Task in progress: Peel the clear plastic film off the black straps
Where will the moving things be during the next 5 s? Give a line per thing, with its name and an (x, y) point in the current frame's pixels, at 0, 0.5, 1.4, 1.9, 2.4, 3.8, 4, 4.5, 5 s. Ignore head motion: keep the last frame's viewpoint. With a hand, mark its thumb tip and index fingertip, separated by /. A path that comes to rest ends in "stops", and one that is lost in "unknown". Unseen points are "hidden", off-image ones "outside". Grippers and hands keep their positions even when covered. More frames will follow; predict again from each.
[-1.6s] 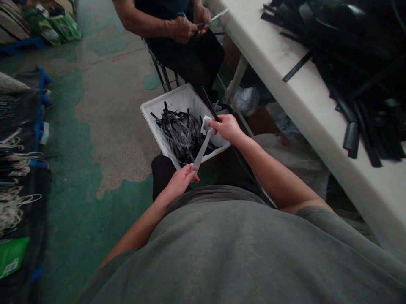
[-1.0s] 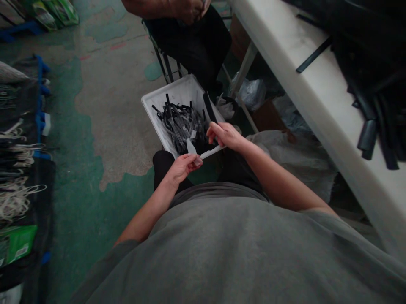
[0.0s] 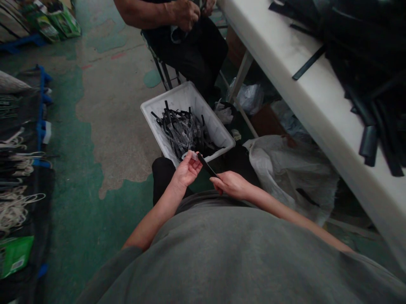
black strap: (213, 173) (211, 172) (217, 162) (222, 160) (217, 159) (208, 198) (208, 207) (210, 202) (218, 200)
clear plastic sleeve: (192, 155) (193, 155) (192, 150) (195, 152) (196, 153) (204, 198) (205, 206) (209, 202) (216, 199)
left hand: (191, 151)/(194, 153) (199, 155)/(201, 158) (208, 154)/(207, 158) (207, 152)/(205, 156) (210, 155)/(209, 158) (192, 142)/(197, 142) (208, 160)/(212, 162) (217, 155)/(218, 159) (216, 153)/(221, 151)
right hand: (211, 179)/(219, 193) (206, 176)/(212, 189) (223, 166)/(217, 147) (227, 164)/(220, 145) (226, 162)/(219, 147) (229, 155)/(221, 162) (232, 129)/(218, 136) (229, 133)/(214, 136) (219, 149)/(206, 151)

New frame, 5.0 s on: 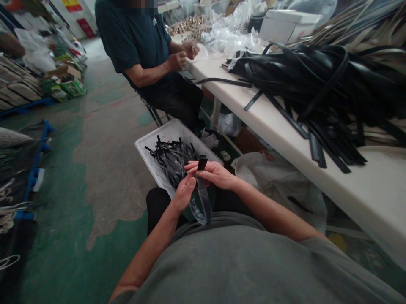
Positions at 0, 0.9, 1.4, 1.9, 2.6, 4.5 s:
black strap: (204, 220) (216, 197) hidden hidden hidden hidden
clear plastic sleeve: (203, 220) (191, 207) hidden hidden hidden hidden
left hand: (197, 176)/(204, 174) (182, 177)/(184, 181) (184, 170)/(186, 173) (185, 185)/(187, 183) (225, 192)/(224, 190) (179, 123)/(191, 116)
right hand: (197, 173)/(188, 176) (239, 186)/(231, 183) (253, 192)/(247, 189) (270, 204)/(271, 209) (287, 164)/(279, 170) (164, 139)/(158, 131)

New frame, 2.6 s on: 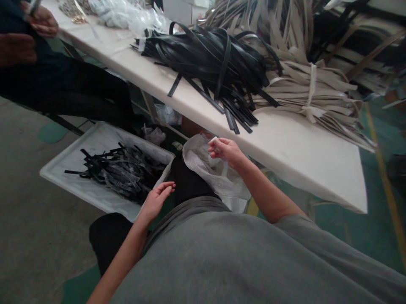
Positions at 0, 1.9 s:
left hand: (173, 187)/(175, 184) (62, 131)/(92, 116)
right hand: (212, 140)/(210, 147) (44, 162)/(27, 152)

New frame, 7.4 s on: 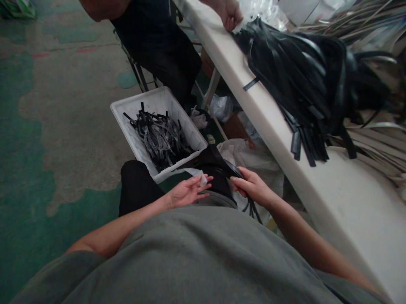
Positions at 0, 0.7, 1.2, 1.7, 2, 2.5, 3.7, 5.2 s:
clear plastic sleeve: (190, 172) (176, 144) (186, 157) (176, 156) (176, 156) (174, 149) (168, 153) (179, 167)
bunch of black straps: (233, 175) (217, 183) (209, 169) (209, 178) (211, 175) (211, 175) (211, 179) (194, 171)
left hand: (201, 177)/(206, 177) (181, 138)/(181, 139) (212, 162)/(213, 162) (194, 157)/(194, 156) (191, 156)/(191, 153) (185, 151)/(186, 149) (180, 158)/(179, 157) (198, 171)/(199, 174)

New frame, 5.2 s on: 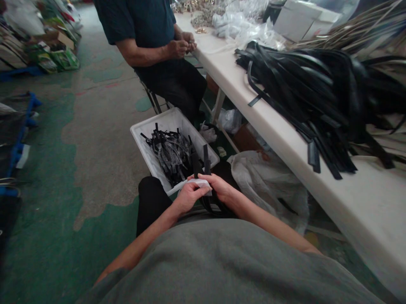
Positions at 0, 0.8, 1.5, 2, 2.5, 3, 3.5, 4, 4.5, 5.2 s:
clear plastic sleeve: (192, 184) (186, 183) (179, 177) (183, 179) (188, 182) (199, 188) (186, 180) (166, 175) (174, 177) (162, 161)
bunch of black straps: (206, 187) (208, 169) (195, 187) (202, 181) (204, 177) (207, 181) (207, 170) (201, 181) (200, 178) (204, 174)
left hand: (210, 188)/(211, 190) (197, 184)/(198, 182) (186, 178)/(187, 176) (191, 181)/(191, 179) (197, 188)/(197, 187) (209, 199)/(210, 199) (191, 181)/(191, 183) (167, 172)/(168, 173) (180, 176)/(180, 177) (184, 167)/(181, 170)
right hand: (198, 176)/(193, 181) (201, 161)/(197, 166) (193, 196)/(196, 198) (198, 183)/(199, 185) (198, 178)/(198, 179) (195, 173)/(201, 176) (197, 168)/(196, 165) (194, 191)/(196, 191) (193, 184)/(194, 184) (197, 181)/(199, 180)

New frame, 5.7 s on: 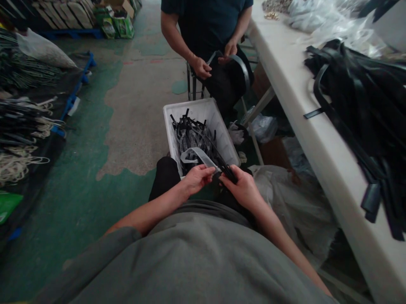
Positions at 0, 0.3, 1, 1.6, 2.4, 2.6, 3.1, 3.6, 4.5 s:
clear plastic sleeve: (198, 154) (198, 158) (201, 160) (210, 168) (201, 190) (211, 207) (218, 214) (227, 209) (213, 202)
bunch of black straps: (228, 173) (228, 180) (236, 182) (226, 180) (250, 185) (258, 154) (276, 149) (264, 158) (288, 172)
left hand: (215, 168)/(210, 170) (210, 165)/(205, 167) (211, 167)/(208, 167) (217, 176)/(213, 175) (193, 138)/(196, 137) (215, 167)/(218, 169) (221, 191)/(222, 195) (231, 182)/(235, 177) (202, 186)/(200, 188)
right hand: (223, 178)/(226, 179) (222, 184)/(225, 185) (224, 186)/(226, 187) (225, 186)/(218, 182) (240, 188)/(230, 190) (249, 158)/(238, 151) (263, 155)/(254, 157) (250, 162)/(246, 165) (268, 174)/(260, 171)

